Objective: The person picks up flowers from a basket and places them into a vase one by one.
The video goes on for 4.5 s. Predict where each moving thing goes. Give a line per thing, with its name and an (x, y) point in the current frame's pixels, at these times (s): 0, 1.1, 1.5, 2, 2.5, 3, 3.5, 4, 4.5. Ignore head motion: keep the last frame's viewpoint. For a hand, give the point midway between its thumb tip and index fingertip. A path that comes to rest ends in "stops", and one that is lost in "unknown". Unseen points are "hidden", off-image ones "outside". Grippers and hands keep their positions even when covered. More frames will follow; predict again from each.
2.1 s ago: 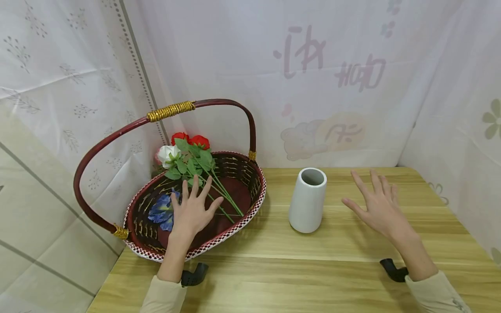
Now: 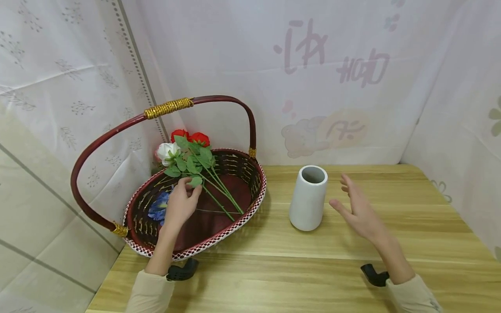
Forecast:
white rose with leafy stem: (190, 170) (190, 170) (190, 170) (190, 170) (190, 170) (188, 169) (187, 168) (186, 166) (183, 159)
left hand: (188, 182) (191, 187) (193, 186) (194, 185) (195, 185) (191, 182) (191, 179) (186, 176) (179, 167)
right hand: (332, 187) (309, 194) stops

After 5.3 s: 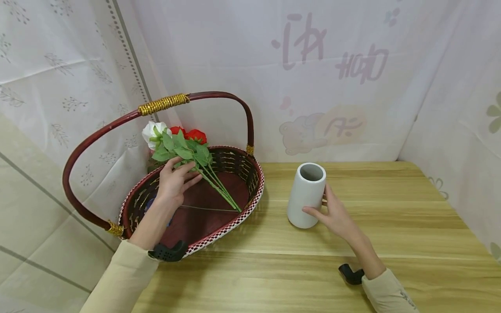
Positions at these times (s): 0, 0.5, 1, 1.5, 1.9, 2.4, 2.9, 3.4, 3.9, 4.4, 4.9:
white rose with leafy stem: (182, 154) (191, 150) (197, 151) (207, 156) (217, 160) (231, 165) (241, 163) (248, 152) (249, 139) (256, 126) (257, 116)
left hand: (180, 158) (189, 155) (197, 156) (210, 162) (217, 168) (230, 174) (236, 171) (247, 160) (250, 146) (259, 132) (261, 121)

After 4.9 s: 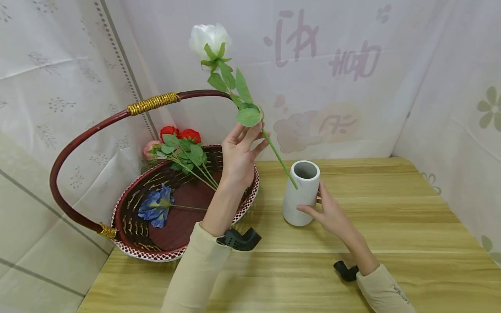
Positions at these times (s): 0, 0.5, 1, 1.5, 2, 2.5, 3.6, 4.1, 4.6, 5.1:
white rose with leafy stem: (249, 114) (253, 109) (267, 114) (276, 115) (284, 117) (295, 125) (308, 143) (313, 150) (314, 153) (312, 160)
left hand: (253, 119) (258, 113) (269, 121) (277, 122) (283, 124) (293, 134) (303, 150) (306, 155) stops

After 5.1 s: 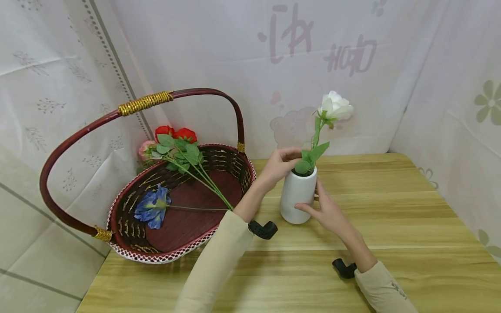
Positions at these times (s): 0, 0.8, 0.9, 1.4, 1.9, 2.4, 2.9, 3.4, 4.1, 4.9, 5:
left hand: (301, 156) (304, 156) (303, 157) (300, 155) (294, 153) (289, 156) (274, 158) (251, 158) (229, 166) (192, 177) (188, 178)

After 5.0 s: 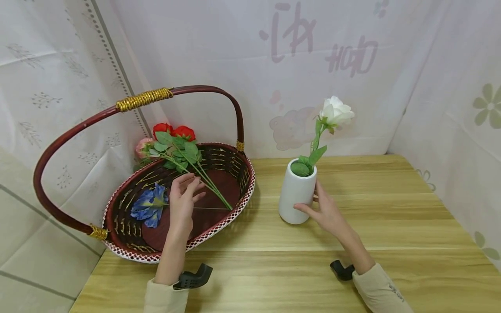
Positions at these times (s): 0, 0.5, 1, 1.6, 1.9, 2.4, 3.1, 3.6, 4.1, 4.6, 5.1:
blue iris with thin stem: (160, 204) (160, 204) (160, 204) (160, 204) (160, 204) (160, 204) (166, 198) (170, 197) (166, 186) (161, 177) (157, 169)
left hand: (187, 177) (173, 184) (163, 190) (169, 199) (173, 203) (174, 203) (172, 204) (172, 204) (160, 194) (152, 183) (147, 174)

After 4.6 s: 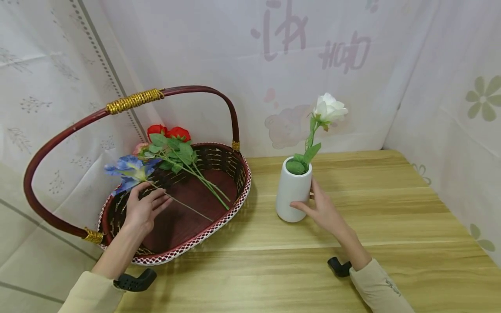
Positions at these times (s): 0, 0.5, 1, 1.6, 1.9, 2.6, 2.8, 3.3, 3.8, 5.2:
blue iris with thin stem: (149, 181) (144, 173) (142, 164) (148, 157) (155, 155) (183, 150) (187, 150) (198, 146) (215, 139) (220, 100)
left hand: (147, 185) (142, 176) (139, 166) (147, 159) (155, 157) (180, 154) (185, 154) (198, 152) (211, 145) (220, 108)

